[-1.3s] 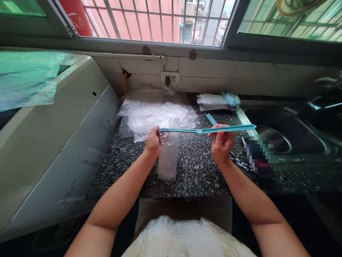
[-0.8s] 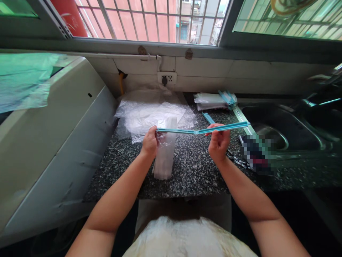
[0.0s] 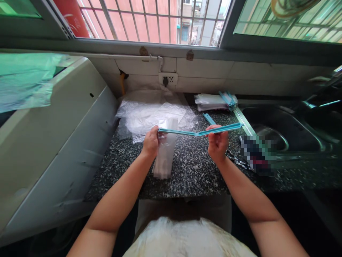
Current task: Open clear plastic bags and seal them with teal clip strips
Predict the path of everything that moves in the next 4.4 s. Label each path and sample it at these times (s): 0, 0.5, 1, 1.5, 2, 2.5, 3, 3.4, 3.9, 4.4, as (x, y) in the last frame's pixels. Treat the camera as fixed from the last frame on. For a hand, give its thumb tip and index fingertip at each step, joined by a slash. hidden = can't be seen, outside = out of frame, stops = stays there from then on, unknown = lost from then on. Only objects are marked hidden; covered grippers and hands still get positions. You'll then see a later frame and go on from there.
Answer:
teal hinged clip strip: (199, 133) (199, 134) (199, 136) (199, 136) (201, 136) (205, 135) (207, 130) (200, 135) (198, 136) (196, 137)
narrow clear plastic bag: (165, 150) (164, 150) (165, 150) (166, 149) (169, 149) (169, 152) (170, 151) (171, 155) stops
left hand: (159, 124)/(161, 131) (158, 124)/(160, 130) (158, 123)/(161, 130) (160, 122)/(163, 130) (174, 134)/(168, 136) (177, 136)/(171, 138) (176, 139)/(172, 142) (179, 140)/(175, 141) (176, 135)/(173, 138) (173, 130)/(167, 137)
right hand: (210, 134)/(210, 130) (201, 137)/(202, 132) (193, 138)/(195, 136) (193, 139)/(195, 137) (196, 137)/(197, 136) (199, 135)/(200, 133) (201, 130)/(202, 130) (195, 137)/(196, 135) (194, 138)/(195, 136) (193, 139)/(194, 137)

